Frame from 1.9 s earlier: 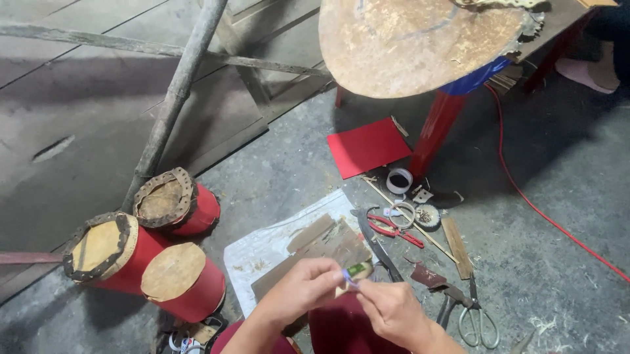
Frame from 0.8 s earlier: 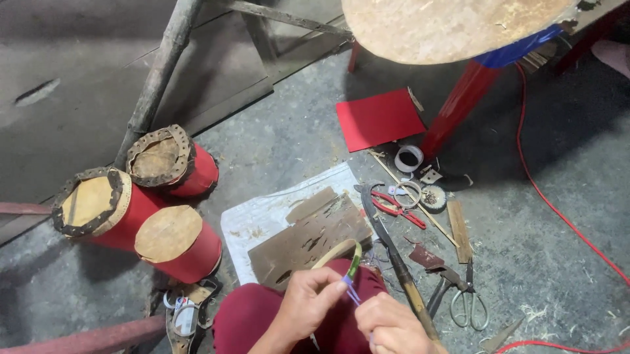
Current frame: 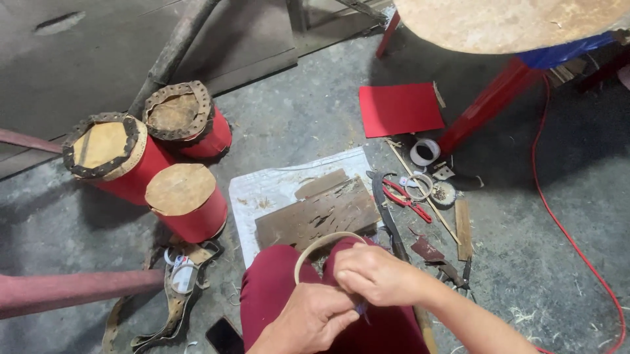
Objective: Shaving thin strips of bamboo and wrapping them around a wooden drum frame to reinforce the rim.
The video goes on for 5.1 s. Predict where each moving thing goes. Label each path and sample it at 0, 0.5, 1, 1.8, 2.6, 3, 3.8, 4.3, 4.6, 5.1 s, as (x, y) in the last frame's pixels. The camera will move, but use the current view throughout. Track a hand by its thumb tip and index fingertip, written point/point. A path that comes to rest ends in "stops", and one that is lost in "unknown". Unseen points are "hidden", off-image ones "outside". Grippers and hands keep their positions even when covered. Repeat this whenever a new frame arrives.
bamboo hoop: (332, 269) (322, 276) (323, 254) (331, 268) (323, 292) (321, 257) (321, 262) (328, 268) (330, 269) (324, 289)
purple string: (360, 308) (357, 304) (317, 274) (348, 296) (339, 303) (319, 285) (320, 272) (338, 292) (343, 287) (332, 298)
left hand: (355, 311)/(336, 319) (357, 307)/(351, 300) (312, 270)/(317, 272) (345, 292)/(345, 300) (342, 316)/(341, 304) (313, 273)/(317, 270) (309, 275)/(313, 268) (333, 286)/(334, 286) (341, 292)/(343, 283) (337, 310)/(331, 297)
right hand: (341, 271)/(354, 287) (324, 275)/(334, 284) (336, 299)/(335, 307) (381, 333)/(382, 348) (302, 281)/(317, 279) (357, 257)/(342, 253) (361, 264)/(362, 292) (370, 327)/(373, 349) (330, 337)/(342, 347) (302, 260)/(316, 263)

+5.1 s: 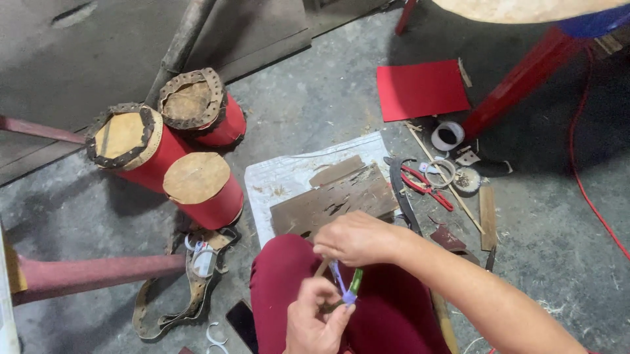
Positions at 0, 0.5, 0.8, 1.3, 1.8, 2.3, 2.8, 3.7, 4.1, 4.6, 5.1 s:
bamboo hoop: (337, 281) (317, 261) (321, 283) (319, 300) (320, 305) (339, 319) (341, 324) (344, 259) (344, 270) stops
purple string: (345, 290) (298, 262) (295, 279) (299, 289) (321, 288) (336, 303) (333, 307) (337, 235) (343, 242) (349, 251) (335, 251)
left hand: (349, 303)/(344, 289) (294, 271)/(294, 260) (279, 287)/(281, 274) (295, 287)/(301, 283) (324, 289)/(328, 284) (324, 303)/(328, 308) (325, 314)/(318, 322) (335, 232)/(342, 238) (344, 253)/(350, 257) (346, 255)/(346, 267) (336, 259)/(342, 267)
right hand: (315, 251)/(330, 254) (340, 299)/(330, 294) (322, 277)/(308, 276) (318, 300)/(313, 296) (323, 302)/(328, 305) (342, 292)/(334, 299) (343, 294)/(336, 304) (340, 223)/(344, 239) (335, 234)/(345, 247) (353, 233)/(355, 236) (336, 242)/(336, 248)

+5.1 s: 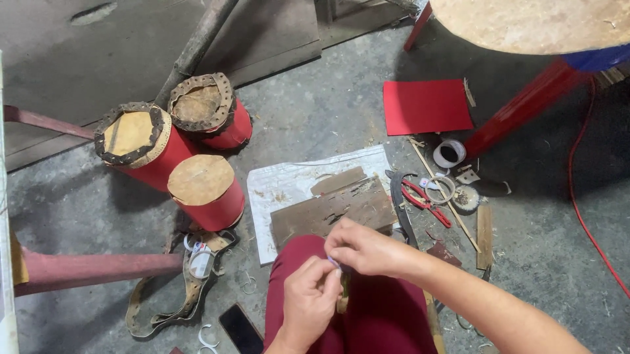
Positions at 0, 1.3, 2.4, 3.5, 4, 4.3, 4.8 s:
bamboo hoop: (342, 282) (349, 281) (348, 281) (345, 280) (348, 282) (347, 280) (352, 274)
purple string: (334, 263) (348, 258) (346, 260) (347, 263) (351, 265) (349, 265) (360, 268)
left hand: (335, 271)/(341, 279) (344, 262)/(349, 269) (346, 263)/(347, 275) (340, 260)/(342, 272) (344, 262)/(346, 275) (344, 260)/(345, 276) (347, 261)/(351, 274)
right hand: (335, 253)/(335, 260) (349, 252)/(350, 256) (344, 250)/(341, 254) (339, 252)/(337, 253) (344, 255)/(348, 258) (352, 273)/(351, 259) (358, 257)/(359, 262)

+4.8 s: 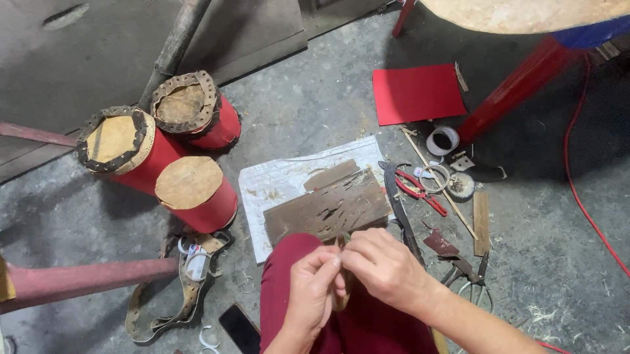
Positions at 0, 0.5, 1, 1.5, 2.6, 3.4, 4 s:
bamboo hoop: (343, 272) (348, 268) (354, 273) (354, 272) (368, 266) (364, 263) (365, 260)
purple string: (352, 265) (364, 267) (368, 269) (371, 268) (354, 313) (344, 309) hidden
left hand: (339, 259)/(343, 272) (355, 264)/(354, 287) (357, 273)/(357, 285) (360, 273)/(358, 285) (359, 310)/(365, 317) (345, 297)/(346, 307) (339, 295)/(341, 300)
right hand: (347, 256)/(348, 260) (379, 252)/(376, 266) (384, 248)/(390, 265) (394, 256)/(394, 272) (361, 305)/(363, 312) (347, 298)/(349, 293) (345, 288)/(342, 286)

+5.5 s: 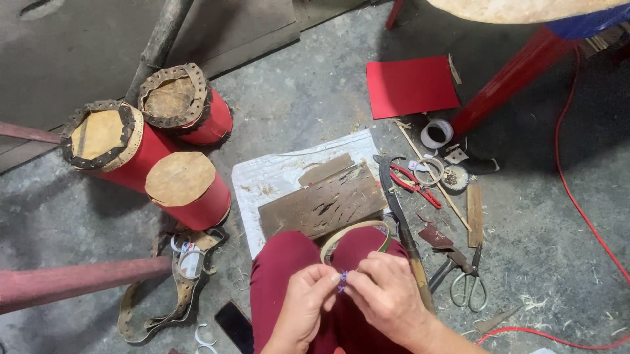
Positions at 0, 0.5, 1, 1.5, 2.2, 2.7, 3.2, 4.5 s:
bamboo hoop: (355, 251) (360, 249) (369, 251) (364, 250) (364, 250) (360, 245) (344, 229) (341, 198)
purple string: (343, 280) (345, 285) (348, 289) (353, 283) (357, 280) (359, 278) (340, 247) (337, 196)
left hand: (340, 273)/(339, 285) (342, 272)/(332, 287) (349, 274)/(345, 285) (351, 283)/(348, 286) (353, 279)/(352, 288) (347, 281)/(347, 289) (336, 254)/(339, 251) (339, 194)/(334, 205)
right hand: (345, 280)/(352, 274) (353, 272)/(352, 276) (361, 273)/(356, 278) (365, 273)/(362, 272) (360, 276)/(365, 286) (396, 278)/(392, 280) (385, 249)/(382, 240) (345, 202)/(338, 199)

